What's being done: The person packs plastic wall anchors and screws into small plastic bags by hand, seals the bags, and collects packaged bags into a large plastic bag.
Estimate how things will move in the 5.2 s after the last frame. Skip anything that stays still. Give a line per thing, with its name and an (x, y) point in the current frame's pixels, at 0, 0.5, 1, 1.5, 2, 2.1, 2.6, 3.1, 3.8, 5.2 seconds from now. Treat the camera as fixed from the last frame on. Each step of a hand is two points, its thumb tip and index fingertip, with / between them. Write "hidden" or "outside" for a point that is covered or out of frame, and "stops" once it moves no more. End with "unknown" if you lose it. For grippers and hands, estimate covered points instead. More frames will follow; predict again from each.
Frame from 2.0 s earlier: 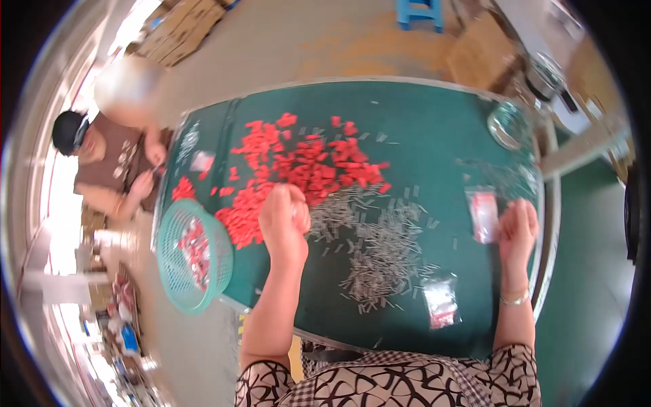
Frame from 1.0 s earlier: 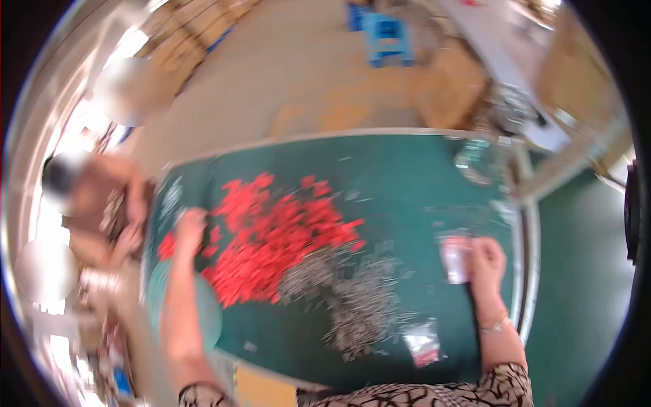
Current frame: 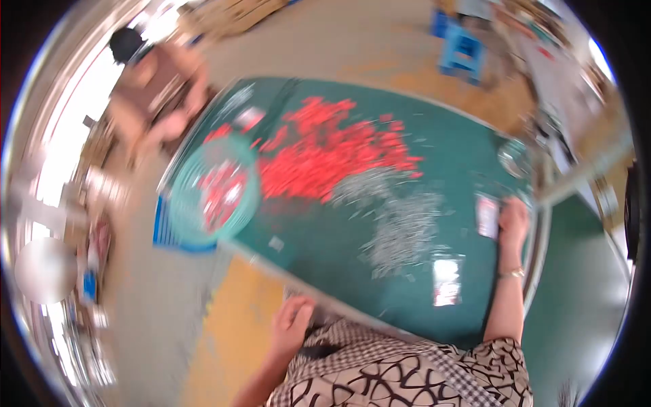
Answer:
crumpled clear plastic bag: hidden hidden hidden hidden hidden hidden (210, 311) (231, 311) (341, 290) (402, 286)
left hand: (306, 307)/(310, 305) (250, 329)/(256, 320) (229, 335)/(228, 327) (217, 302)/(223, 295) (189, 319)/(191, 320) (195, 319)/(196, 318) (209, 310)/(208, 304) (222, 297)/(234, 297) (334, 290)/(334, 270) (387, 279)/(394, 268)
right hand: (512, 200)/(507, 201) (533, 185)/(525, 183) (276, 278)/(278, 273) (246, 316)/(233, 310) (190, 306)/(193, 311) (182, 293)/(185, 298) (192, 277)/(190, 270) (248, 304)/(242, 311) (347, 308)/(349, 295) (411, 302)/(408, 278)

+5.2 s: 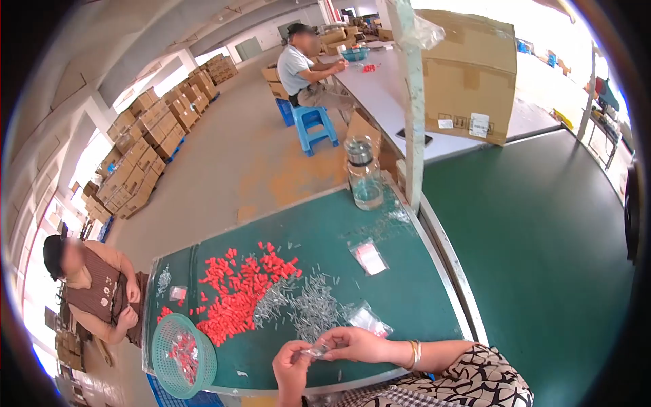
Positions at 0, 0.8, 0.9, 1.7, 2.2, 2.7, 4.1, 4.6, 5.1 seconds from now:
crumpled clear plastic bag: (316, 351) (309, 333) (313, 335) (314, 336) (320, 340) (321, 247) (370, 148) (376, 144) (381, 145)
left hand: (306, 353)/(305, 344) (277, 315)/(278, 301) (285, 316)/(283, 299) (293, 347)/(290, 341) (305, 353)/(300, 334) (287, 314)/(287, 307) (296, 223)/(296, 216) (293, 233)/(296, 224) (294, 221)/(295, 216)
right hand: (325, 357)/(315, 345) (303, 329)/(300, 321) (300, 328)/(297, 319) (303, 334)/(292, 327) (315, 339)/(311, 335) (317, 245)/(314, 238) (371, 141)/(372, 141) (374, 137)/(376, 137) (377, 141)/(379, 143)

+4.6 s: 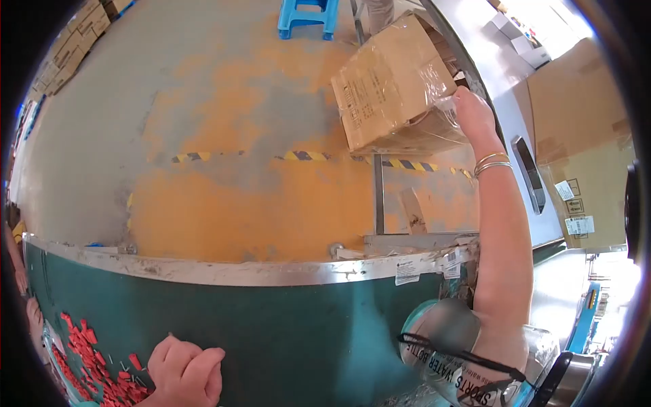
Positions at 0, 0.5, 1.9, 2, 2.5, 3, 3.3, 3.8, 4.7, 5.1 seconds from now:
crumpled clear plastic bag: (446, 105) (465, 127) outside outside stops
left hand: (207, 362)/(215, 355) (212, 362)/(215, 364) outside outside outside outside outside outside outside outside
right hand: (460, 100)/(460, 99) (480, 128)/(476, 129) outside unknown

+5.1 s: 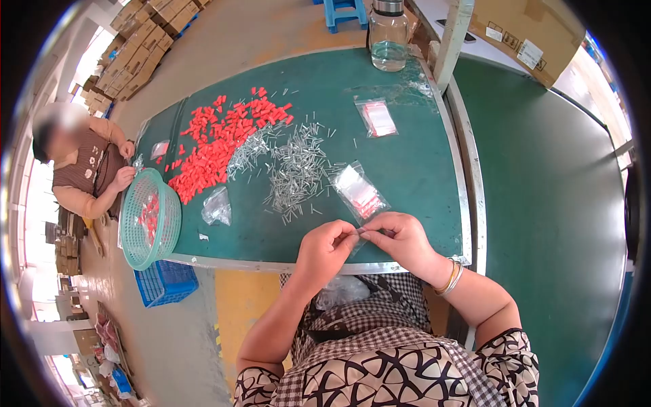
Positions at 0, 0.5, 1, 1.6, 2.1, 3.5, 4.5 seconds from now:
left hand: (353, 236)/(353, 234) (355, 239)/(355, 236) (346, 233)/(345, 227) (361, 239)/(358, 237) (350, 239)/(348, 241) (339, 246)/(342, 239) (347, 257)/(356, 249)
right hand: (365, 235)/(364, 230) (363, 238)/(365, 240) (366, 235)/(363, 236) (371, 240)/(378, 239) (363, 255)/(360, 223) (360, 260)/(358, 240) (360, 264)/(354, 238)

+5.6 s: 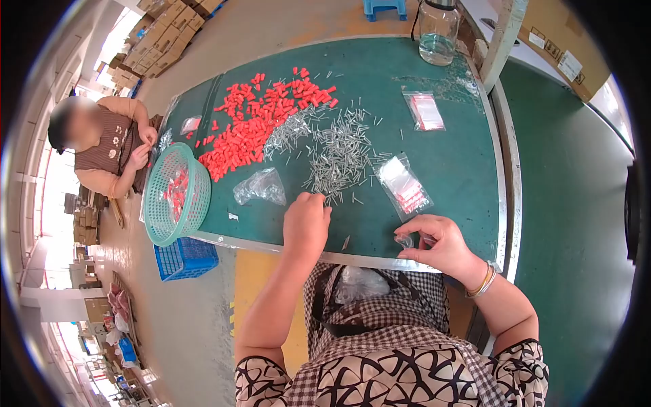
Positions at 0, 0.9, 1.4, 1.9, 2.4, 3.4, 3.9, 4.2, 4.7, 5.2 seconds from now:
small clear zip bag: (405, 241) (405, 247) (404, 248) (405, 246) (407, 240) hidden hidden hidden (418, 230) (424, 223)
left hand: (324, 209)/(322, 200) (320, 210)/(319, 206) (331, 210)/(330, 208) (314, 204)/(311, 202) (375, 234)/(376, 228) unknown

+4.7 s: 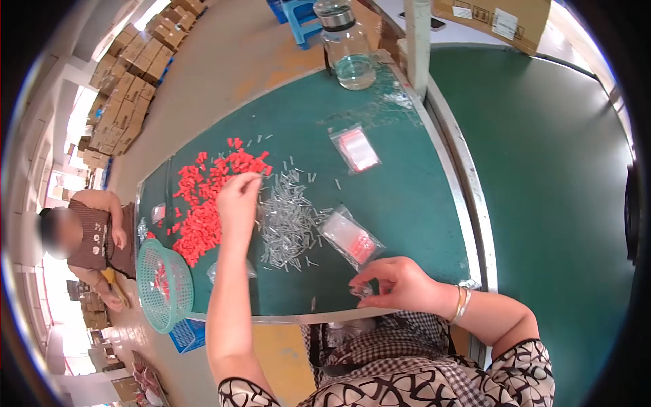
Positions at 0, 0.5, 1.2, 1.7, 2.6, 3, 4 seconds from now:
small clear zip bag: (362, 290) (364, 283) (370, 265) (374, 277) (375, 268) (261, 246) (260, 242)
left hand: (255, 182)/(255, 178) (262, 154)/(261, 149) (354, 262)/(356, 256) (372, 279)/(370, 267) (375, 274)/(373, 266) (347, 270)/(347, 265) (355, 282)/(353, 275)
right hand: (364, 306)/(355, 285) (365, 304)/(356, 282) (367, 285)/(365, 260) (366, 288)/(361, 265) (374, 277)/(366, 252) (368, 286)/(363, 254) (365, 281)/(365, 275)

